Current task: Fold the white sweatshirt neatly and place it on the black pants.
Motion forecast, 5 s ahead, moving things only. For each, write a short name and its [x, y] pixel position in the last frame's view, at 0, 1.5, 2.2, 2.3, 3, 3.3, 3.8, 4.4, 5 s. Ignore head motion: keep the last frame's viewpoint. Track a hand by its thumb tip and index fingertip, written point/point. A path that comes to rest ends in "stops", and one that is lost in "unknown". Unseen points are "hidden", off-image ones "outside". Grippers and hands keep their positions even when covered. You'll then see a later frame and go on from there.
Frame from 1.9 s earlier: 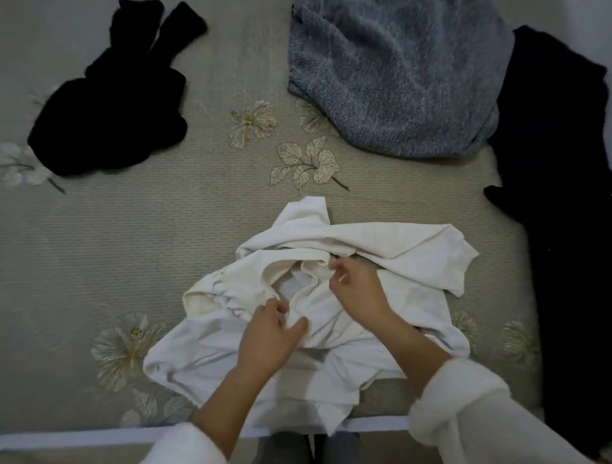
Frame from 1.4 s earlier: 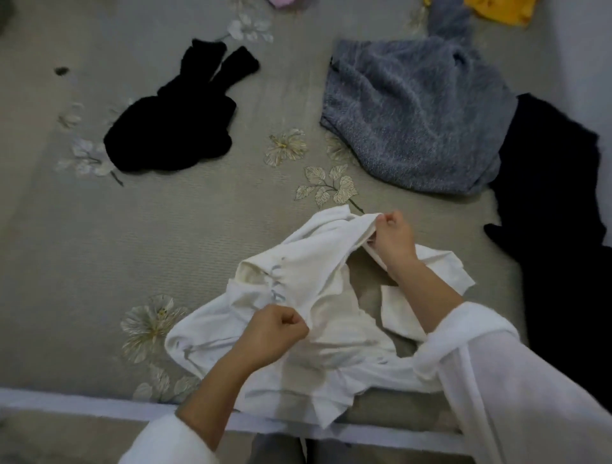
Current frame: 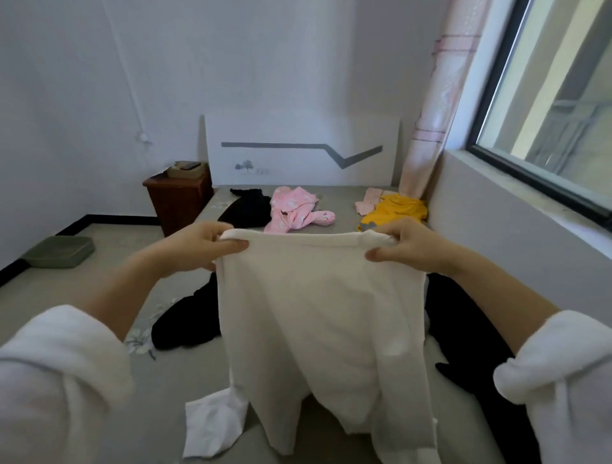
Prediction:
white sweatshirt: [320, 330] [304, 297] [282, 254] [275, 246] [273, 384] [280, 420] [288, 435] [290, 452] [281, 428]
left hand: [248, 241]/[249, 248] [161, 164]/[180, 177] [161, 168]/[154, 169] [148, 176]/[146, 165] [185, 458]/[170, 453] outside outside outside [236, 369]/[234, 364]
right hand: [367, 257]/[362, 252] [388, 249]/[403, 233] [403, 190]/[393, 185] [400, 195]/[396, 182] [382, 440]/[394, 446] outside outside outside [319, 381]/[321, 376]

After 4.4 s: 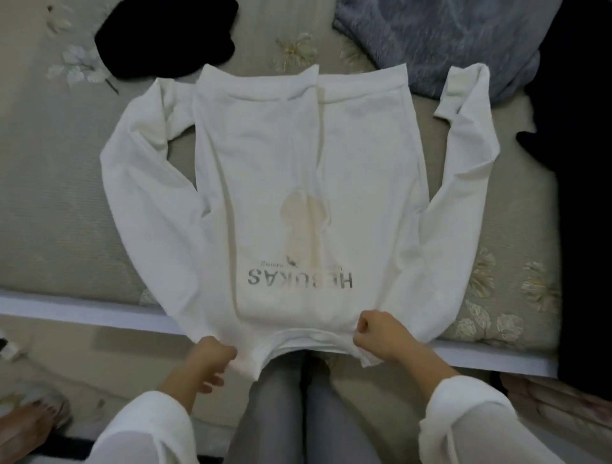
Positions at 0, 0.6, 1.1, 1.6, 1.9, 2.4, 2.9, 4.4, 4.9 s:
white sweatshirt: [306, 210] [296, 188] [295, 173] [297, 165] [303, 186] [303, 186] [321, 187] [367, 153] [315, 187]
left hand: [232, 354]/[226, 356] [233, 114]/[230, 107] [226, 84]/[222, 78] [202, 55]/[200, 52] [250, 105]/[242, 83] [384, 186]/[383, 161] [407, 202]/[397, 173] [403, 192]/[394, 180] [299, 157]/[309, 165]
right hand: [357, 336]/[362, 333] [350, 140]/[351, 135] [349, 92]/[356, 89] [371, 75]/[375, 62] [358, 111]/[364, 90] [471, 152]/[488, 140] [506, 140]/[504, 148] outside [358, 199]/[365, 186]

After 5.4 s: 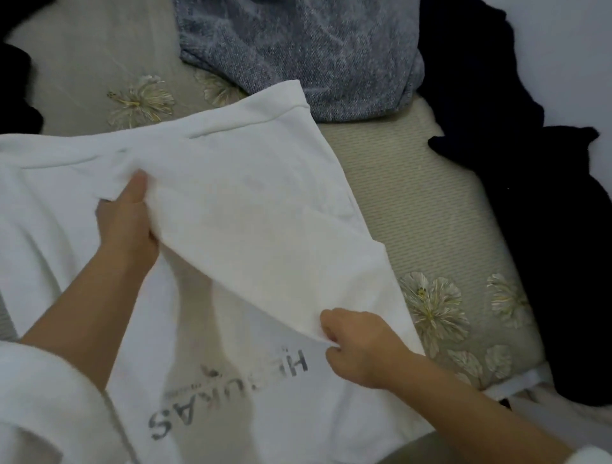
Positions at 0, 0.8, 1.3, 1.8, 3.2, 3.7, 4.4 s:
white sweatshirt: [229, 277] [232, 281] [212, 295] [212, 295] [212, 295] [195, 288] [226, 284]
left hand: [150, 175]/[146, 174] [125, 219]/[123, 209] [161, 278]/[155, 244] outside [94, 457]/[87, 383] [90, 452]/outside [212, 446]/[191, 382]
right hand: [329, 340]/[331, 334] [351, 260]/[368, 271] [243, 301]/[233, 259] [60, 359]/[44, 313] [70, 291]/[60, 277] [51, 221]/[52, 230] [253, 142]/[247, 124]

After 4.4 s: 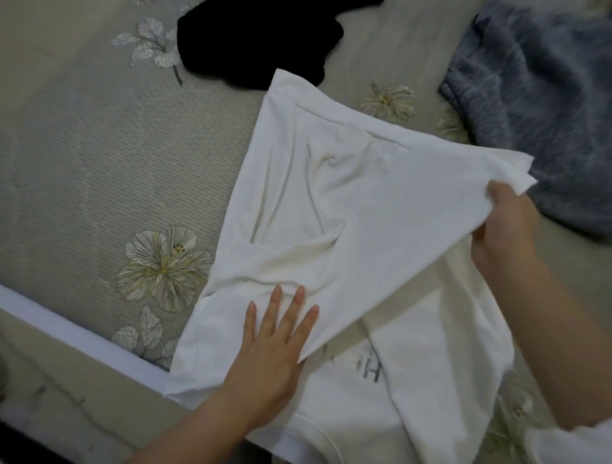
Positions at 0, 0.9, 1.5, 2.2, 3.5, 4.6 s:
white sweatshirt: [349, 268] [353, 268] [356, 273] [348, 289] [351, 308] [327, 353]
left hand: [290, 371]/[305, 317] [233, 224]/[229, 238] [260, 365]/[269, 358] [269, 304]/[255, 261] [194, 439]/[263, 401] outside
right hand: [487, 188]/[491, 172] [486, 246]/[490, 231] [489, 251]/[495, 242] [388, 356]/[413, 317] outside outside

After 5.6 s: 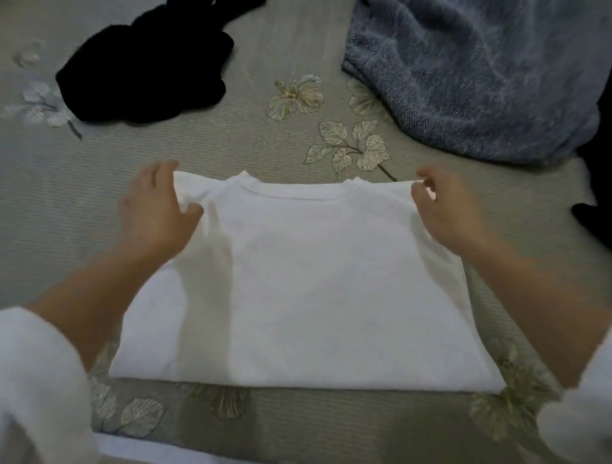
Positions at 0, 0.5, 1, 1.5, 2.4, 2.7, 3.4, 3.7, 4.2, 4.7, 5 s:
white sweatshirt: [306, 287] [316, 279] [316, 279] [294, 284] [149, 290] [187, 288] [172, 290] [168, 301] stops
left hand: [194, 205]/[174, 165] [254, 248]/[237, 221] [426, 403]/[402, 336] [418, 350]/[414, 314] [149, 363]/[129, 344] [146, 361]/[160, 369] [50, 303]/[56, 303] [39, 285]/outside [110, 306]/[84, 275] [109, 303]/[38, 279] [83, 325]/[42, 318]
right hand: [416, 183]/[417, 173] [392, 241]/[403, 211] [458, 277]/[469, 257] [424, 244]/[432, 239] [154, 213]/[175, 198] [144, 243]/[155, 223] [249, 337]/[244, 358] [187, 312]/[189, 321] [217, 208]/[243, 186] [218, 233]/[259, 211] [226, 257]/[258, 256]

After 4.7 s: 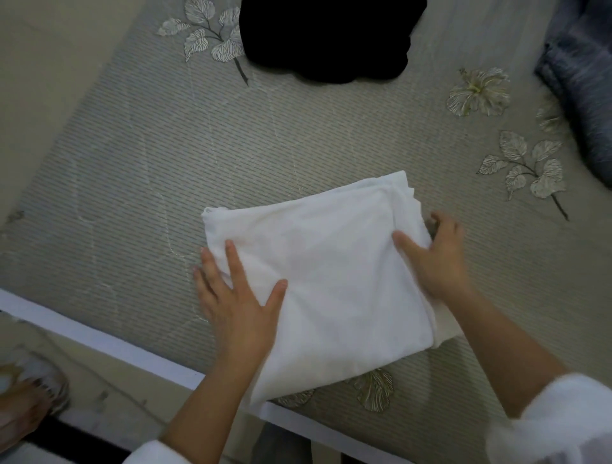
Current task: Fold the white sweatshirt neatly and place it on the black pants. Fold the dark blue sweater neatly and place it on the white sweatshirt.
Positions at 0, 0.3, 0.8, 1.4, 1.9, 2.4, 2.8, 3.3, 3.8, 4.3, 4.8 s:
white sweatshirt: [330, 287] [330, 287] [440, 344] outside outside outside stops
left hand: [284, 279]/[226, 241] [263, 296]/[213, 275] [366, 340]/[356, 316] outside outside outside outside outside outside outside unknown
right hand: [395, 232]/[430, 216] [406, 262]/[425, 265] [560, 390]/[563, 372] outside outside outside outside outside outside outside outside

